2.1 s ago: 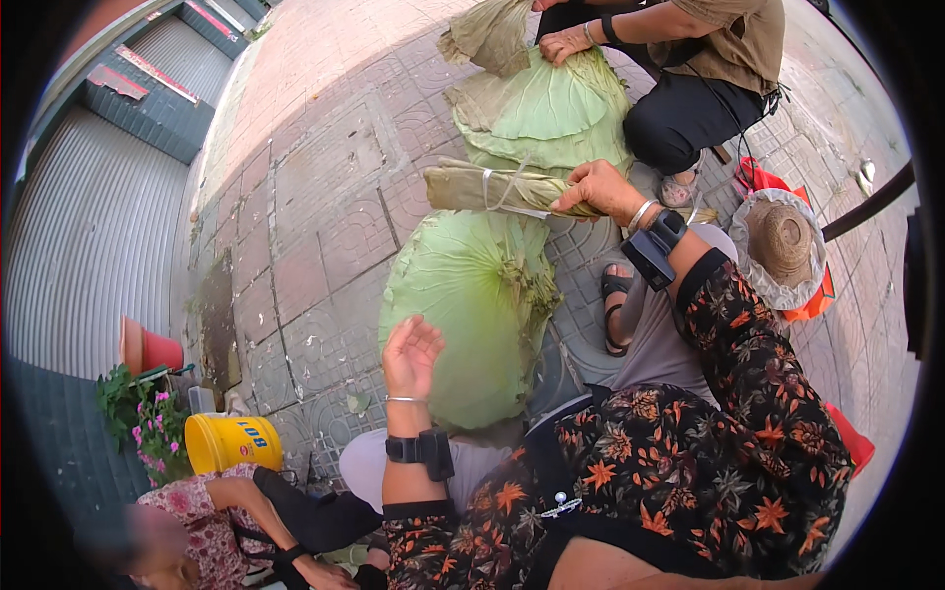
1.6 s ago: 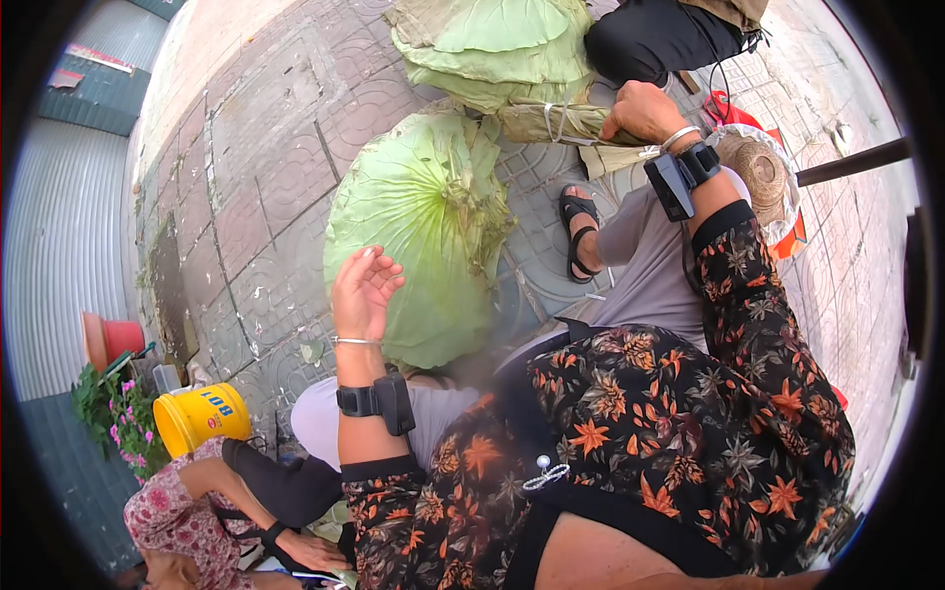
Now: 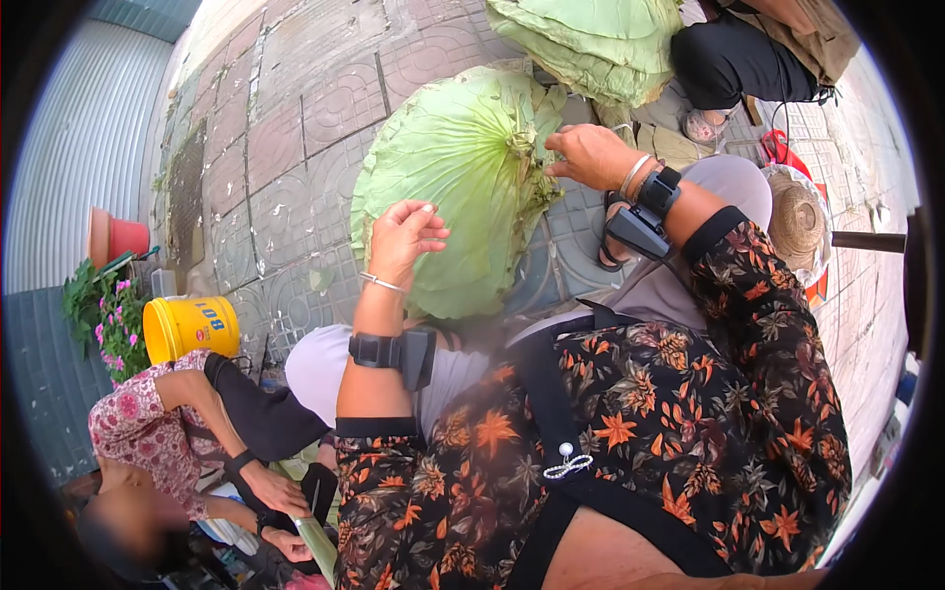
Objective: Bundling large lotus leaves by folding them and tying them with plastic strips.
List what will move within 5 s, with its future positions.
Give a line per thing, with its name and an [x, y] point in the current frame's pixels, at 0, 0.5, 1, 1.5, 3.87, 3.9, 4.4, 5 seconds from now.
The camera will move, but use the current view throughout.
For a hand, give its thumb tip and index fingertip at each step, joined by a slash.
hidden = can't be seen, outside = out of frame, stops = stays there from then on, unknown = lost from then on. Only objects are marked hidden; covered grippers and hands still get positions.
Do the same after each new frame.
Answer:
large green lotus leaf: [450, 189] [452, 192] [453, 188] [432, 189] [364, 124] [362, 128] [353, 175] [292, 176]
left hand: [427, 206]/[433, 208] [419, 215]/[424, 216] [453, 207]/[454, 207] [490, 198]/[470, 162] [370, 194]/[383, 190] [371, 193]/[388, 186] [363, 204]/[358, 181] [358, 223]/[322, 208]
right hand: [557, 179]/[556, 153] [527, 168]/[506, 133] [526, 163]/[505, 141] [501, 174]/[478, 142] [451, 158]/[422, 126] [448, 165]/[419, 135] [427, 200]/[402, 178] [421, 186]/[415, 160]

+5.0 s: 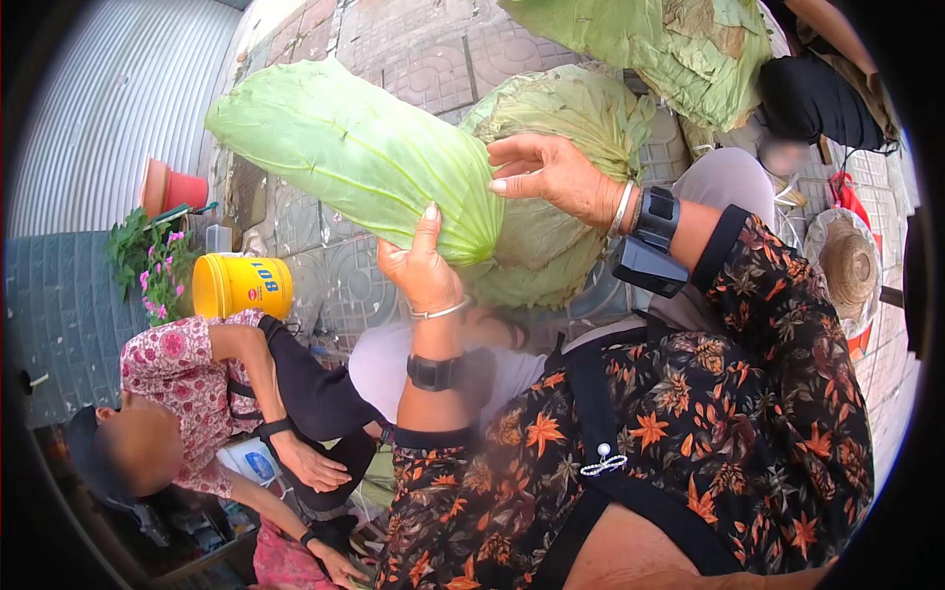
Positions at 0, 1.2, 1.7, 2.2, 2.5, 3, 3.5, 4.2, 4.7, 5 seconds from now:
large green lotus leaf: [369, 155] [423, 132] [422, 144] [417, 152] [416, 155] [413, 165] [421, 170] [459, 170] [464, 181] [437, 190]
left hand: [435, 208]/[401, 189] [477, 220]/[461, 186] [471, 197]/[477, 171] [499, 215]/[497, 181] [453, 228]/[456, 180] [423, 220]/[418, 178] [417, 210]/[423, 175] [462, 198]/[463, 158] [487, 201]/[483, 172] [458, 187]/[432, 174]
right hand: [499, 180]/[493, 154] [504, 182]/[479, 149] [504, 210]/[467, 152] [513, 238]/[461, 180] [521, 218]/[470, 188] [525, 192]/[482, 177] [499, 144]/[476, 169] [502, 166]/[486, 202] [504, 189]/[495, 242] [495, 173]/[483, 210]

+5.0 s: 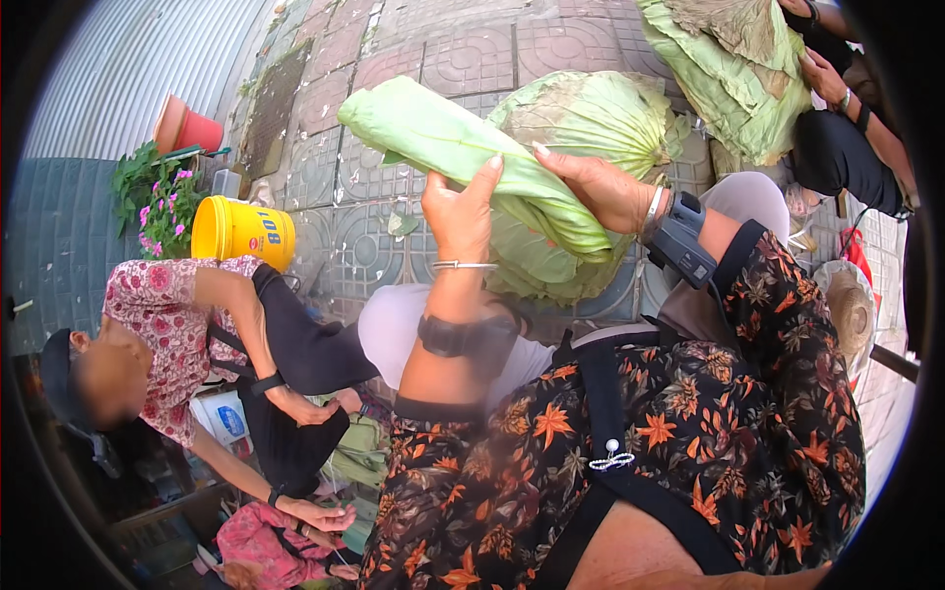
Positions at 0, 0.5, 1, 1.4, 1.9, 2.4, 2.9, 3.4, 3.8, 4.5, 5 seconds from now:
large green lotus leaf: [475, 158] [472, 163] [469, 154] [471, 156] [478, 139] [481, 135] [473, 133] [485, 136] [560, 139] [658, 149] [669, 148]
left hand: [497, 158]/[472, 143] [483, 153]/[460, 152] [487, 157]/[470, 154] [478, 153]/[460, 146] [497, 146]/[444, 128] [506, 153]/[524, 149] [499, 147]/[529, 139] [512, 152]/[530, 145] [551, 175]/[557, 174] [613, 188]/[612, 189] [621, 187]/[615, 191]
right hand: [538, 151]/[516, 187] [523, 182]/[508, 188] [556, 214]/[534, 167] [526, 189]/[519, 204] [528, 186]/[531, 199] [529, 191]/[509, 192] [526, 204]/[524, 211] [566, 202]/[563, 198] [765, 178]/[761, 179] [710, 332]/[709, 333] [702, 326]/[701, 325]

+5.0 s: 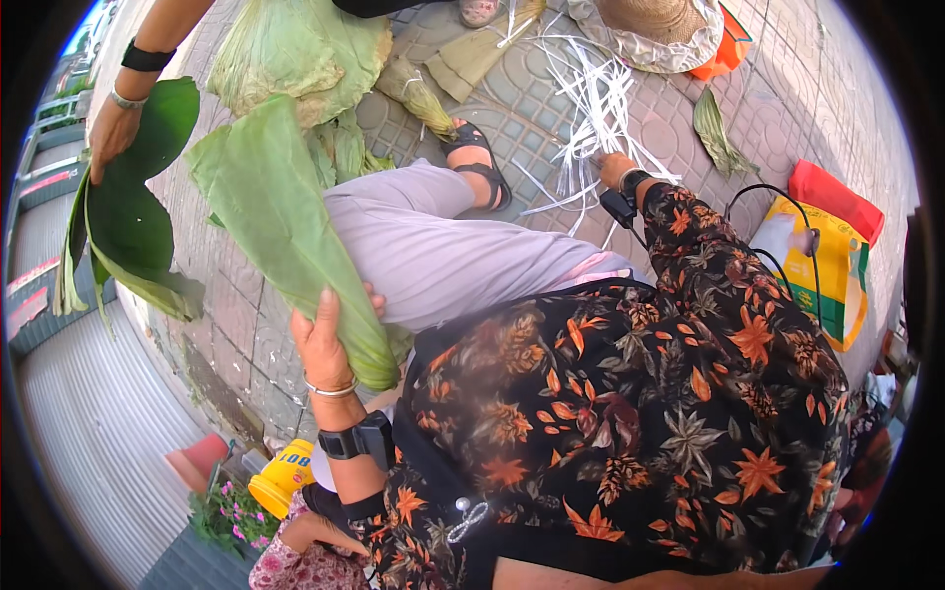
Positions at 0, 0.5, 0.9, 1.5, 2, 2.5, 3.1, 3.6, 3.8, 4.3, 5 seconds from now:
large green lotus leaf: [295, 236] [293, 240] [297, 237] [314, 227] [394, 228] [396, 230] [357, 237] [371, 253] [373, 261] [362, 269] [374, 264]
white plastic strip: hidden hidden [613, 150] [567, 128] hidden hidden [412, 235] [323, 254] [318, 266] [317, 257] [341, 250]
left hand: [325, 287]/[341, 277] [326, 287]/[343, 277] [332, 276]/[347, 262] [350, 262]/[360, 242] [398, 293]/[349, 228] [407, 302]/[376, 238] [383, 269]/[332, 237] [388, 269]/[340, 240] [323, 280]/[296, 266] [307, 290]/[291, 267] [353, 272]/[339, 245]
right hand: [604, 172]/[605, 171] [615, 151]/[616, 150] [617, 148]/[618, 149] [571, 117]/[564, 117] [419, 229]/[411, 224] [436, 241]/[442, 243] [425, 239]/[450, 235] [337, 266]/[322, 267] [348, 260]/[325, 259] [330, 272]/[341, 272] [340, 248]/[333, 248]

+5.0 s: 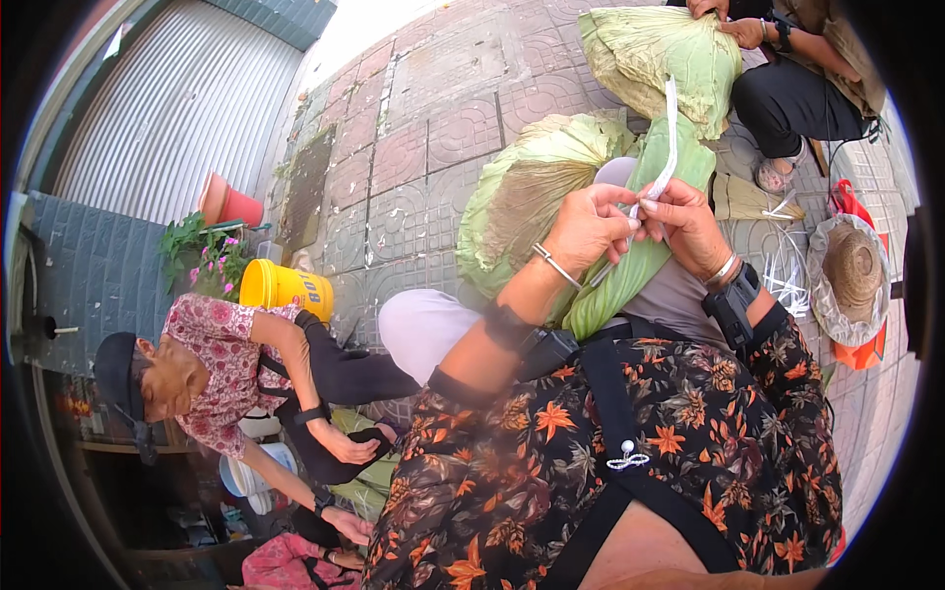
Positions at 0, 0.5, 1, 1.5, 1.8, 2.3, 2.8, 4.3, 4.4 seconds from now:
large green lotus leaf: [650, 236] [644, 229] [633, 234] [642, 215] [653, 216] [666, 198] [670, 212] [683, 216] [688, 217]
white plastic strip: [644, 204] [637, 204] [625, 212] [628, 198] [622, 209] [623, 192] [614, 186] [647, 201] [652, 204]
left hand: [638, 223]/[635, 200] [625, 224]/[617, 221] [618, 200]/[615, 211] [608, 179]/[600, 189] [606, 182]/[609, 189] [593, 168]/[600, 177] [592, 169]/[597, 175] [627, 197]/[622, 195] [634, 202]/[629, 199]
right hand: [650, 202]/[642, 197] [640, 212]/[629, 208] [625, 228]/[615, 224] [633, 217]/[626, 216] [637, 231]/[630, 232] [662, 215]/[655, 217] [646, 203]/[647, 215] [666, 198]/[659, 215] [670, 200]/[663, 213]

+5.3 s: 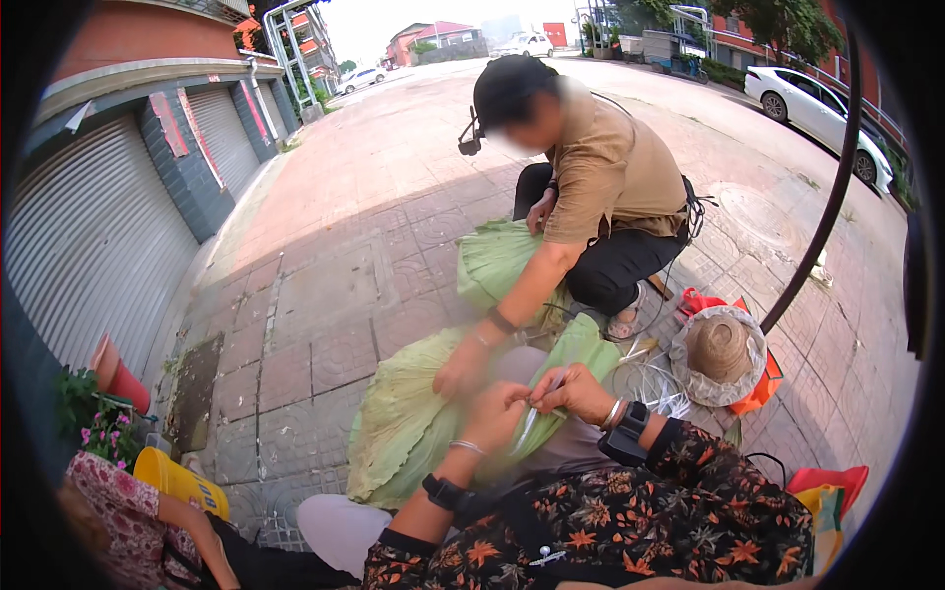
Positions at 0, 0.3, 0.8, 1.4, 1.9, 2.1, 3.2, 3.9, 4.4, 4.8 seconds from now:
large green lotus leaf: [554, 391] [551, 391] [536, 397] [541, 397] [540, 399] [537, 398] [534, 405] [529, 401] [462, 339] [444, 357]
white plastic strip: [532, 406] [530, 409] [532, 412] [522, 402] [520, 410] [521, 412] [525, 416] [527, 404] [461, 345] [434, 360]
left hand: [526, 403]/[528, 391] [522, 407]/[523, 396] [515, 409]/[514, 402] [515, 406]/[519, 398] [503, 401]/[504, 399] [500, 399]/[499, 396] [519, 460]/[510, 435] [510, 451]/[509, 437] [471, 386]/[466, 373] [448, 386]/[449, 378]
right hand: [542, 404]/[538, 398] [539, 411]/[533, 406] [524, 402]/[521, 398] [525, 400]/[531, 392] [535, 421]/[546, 413] [537, 426]/[549, 417] [536, 425]/[544, 421] [549, 413]/[554, 404] [519, 393]/[523, 368] [455, 415]/[472, 412]

